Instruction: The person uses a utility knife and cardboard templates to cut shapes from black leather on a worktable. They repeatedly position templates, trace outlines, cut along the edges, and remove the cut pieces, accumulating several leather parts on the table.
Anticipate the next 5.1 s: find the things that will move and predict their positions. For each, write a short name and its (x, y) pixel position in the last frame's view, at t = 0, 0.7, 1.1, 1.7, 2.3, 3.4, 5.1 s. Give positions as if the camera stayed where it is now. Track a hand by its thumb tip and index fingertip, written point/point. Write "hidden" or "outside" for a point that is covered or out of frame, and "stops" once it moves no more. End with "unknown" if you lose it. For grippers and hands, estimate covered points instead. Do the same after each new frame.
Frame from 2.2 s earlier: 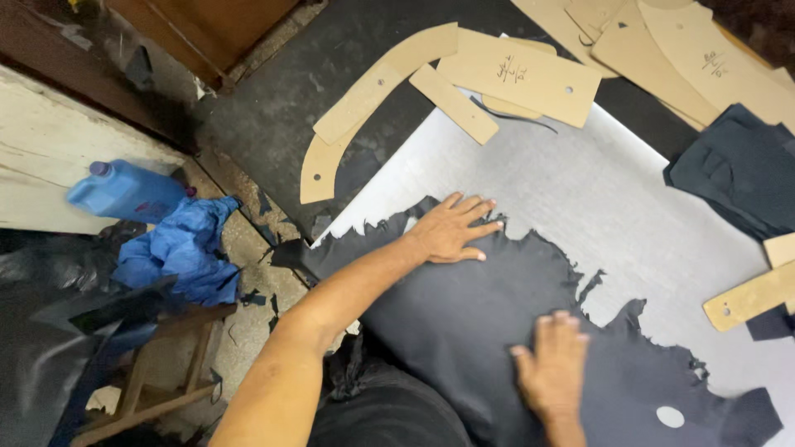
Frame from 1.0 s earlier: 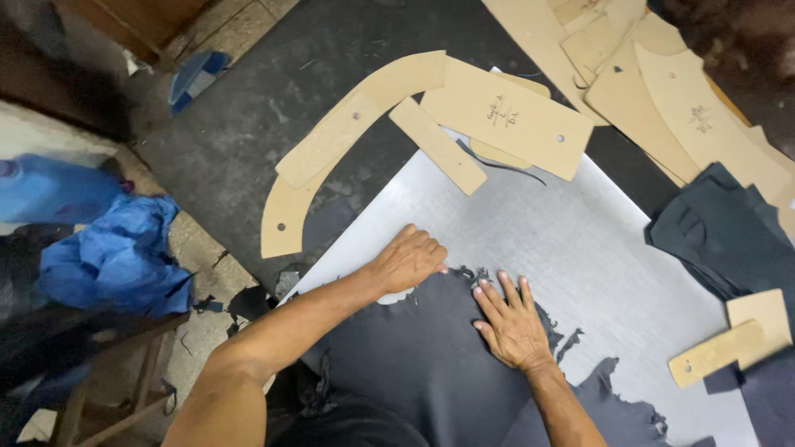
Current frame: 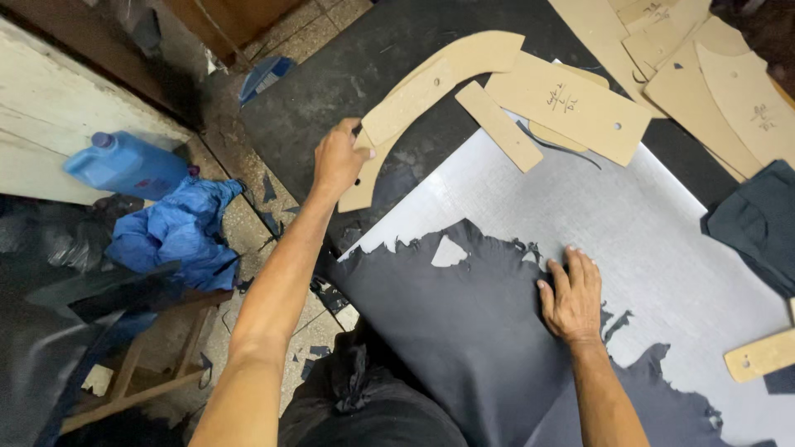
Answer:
curved cardboard collar template: (407, 99) (449, 284) (531, 265) (562, 392) (557, 367) (561, 355) (561, 355)
long straight cardboard template: (416, 97) (410, 148) stops
left hand: (373, 148)/(359, 120) (457, 377)/(463, 359) (511, 340)/(523, 331) (487, 363)/(519, 343) (481, 299)/(485, 262) (491, 299)/(487, 259) (502, 318)/(486, 255)
right hand: (541, 280)/(552, 257) outside/(514, 418) outside/(549, 426) outside (648, 430)/(668, 420) (619, 422)/(653, 414) unknown

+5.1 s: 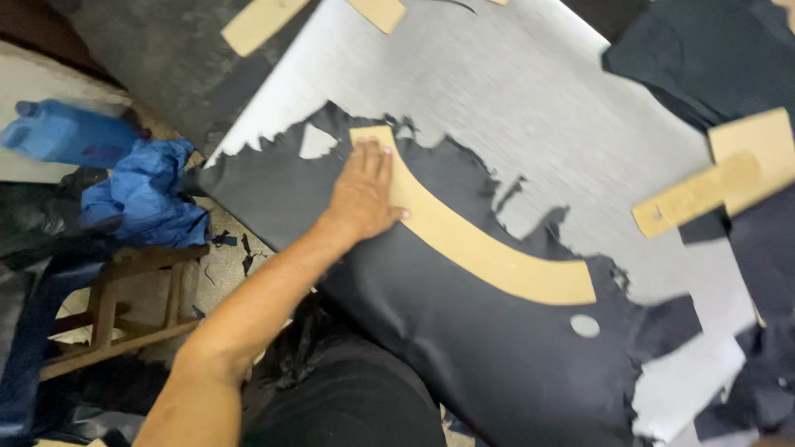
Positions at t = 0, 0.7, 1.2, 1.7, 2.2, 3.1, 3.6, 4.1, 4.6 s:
slim metal utility knife: hidden (374, 105) (428, 111) (394, 141) (482, 229) (598, 278) (609, 355) (356, 168) (366, 180)
left hand: (408, 212)/(383, 147) (427, 226)/(409, 170) (425, 230)/(407, 173) (417, 221)/(401, 164) (410, 231)/(383, 158) (532, 326)/(565, 289) (533, 312)/(562, 290) (400, 174)/(407, 177) (406, 201)/(418, 195)

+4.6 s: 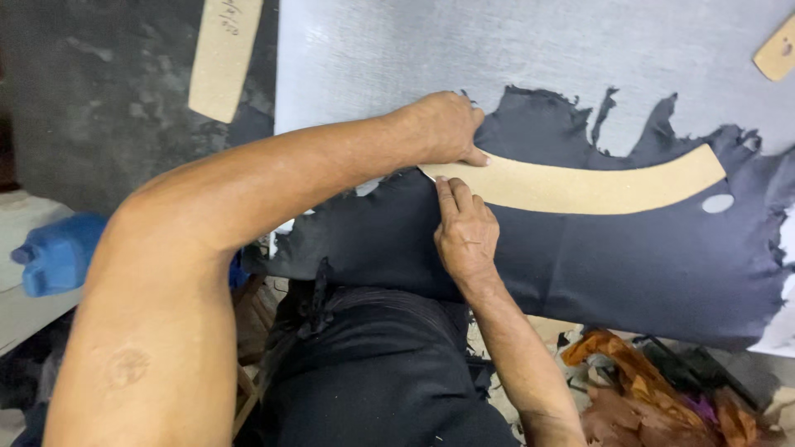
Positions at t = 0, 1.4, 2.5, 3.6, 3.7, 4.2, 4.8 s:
slim metal utility knife: (437, 183) (786, 144) outside stops
yellow pen: hidden hidden hidden hidden hidden (635, 225) (605, 214)
curved black leather collar piece: hidden hidden (660, 197) (660, 197) (660, 197) (579, 204) (548, 193)
left hand: (471, 169)/(474, 152) (538, 188)/(577, 185) (563, 76)/(567, 54) (465, 157)/(463, 138) (452, 153)/(442, 134) (471, 161)/(463, 151) (431, 142)/(419, 124)
right hand: (451, 214)/(442, 176) (756, 162)/(724, 152) outside unknown

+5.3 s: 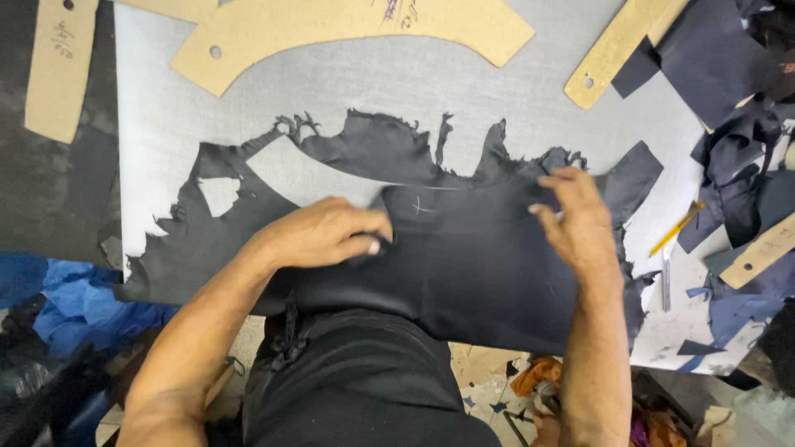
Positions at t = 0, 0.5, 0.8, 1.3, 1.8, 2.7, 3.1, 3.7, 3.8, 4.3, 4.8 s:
large black leather hide: (416, 255) (416, 255) (416, 255) (416, 255) (416, 255) (416, 255) (416, 255) (405, 281) (397, 282) (414, 280) (437, 307)
curved black leather collar piece: (429, 207) (379, 120) (379, 120) (386, 128) (398, 119) outside (369, 0) stops
ragged black leather scrap: (388, 149) (388, 149) (388, 149) (388, 149) (388, 149) (388, 149) (401, 145) (643, 186) hidden hidden hidden
left hand: (369, 244)/(377, 238) (158, 10)/(182, 12) (289, 90)/(300, 81) (323, 138)/(342, 103) (349, 144)/(355, 99) outside (376, 139)/(366, 134) (292, 214)/(273, 204) (255, 189)/(236, 166) (248, 196)/(205, 174) (205, 182)/(177, 187)
right hand: (549, 210)/(559, 186) (543, 61)/(546, 66) (546, 125)/(554, 120) (532, 204)/(536, 197) (572, 179)/(572, 175) (575, 45)/(587, 11) (450, 170)/(456, 163) (662, 186)/(665, 168) (595, 266)/(607, 256) (553, 193)/(580, 157) (736, 208)/(741, 214)

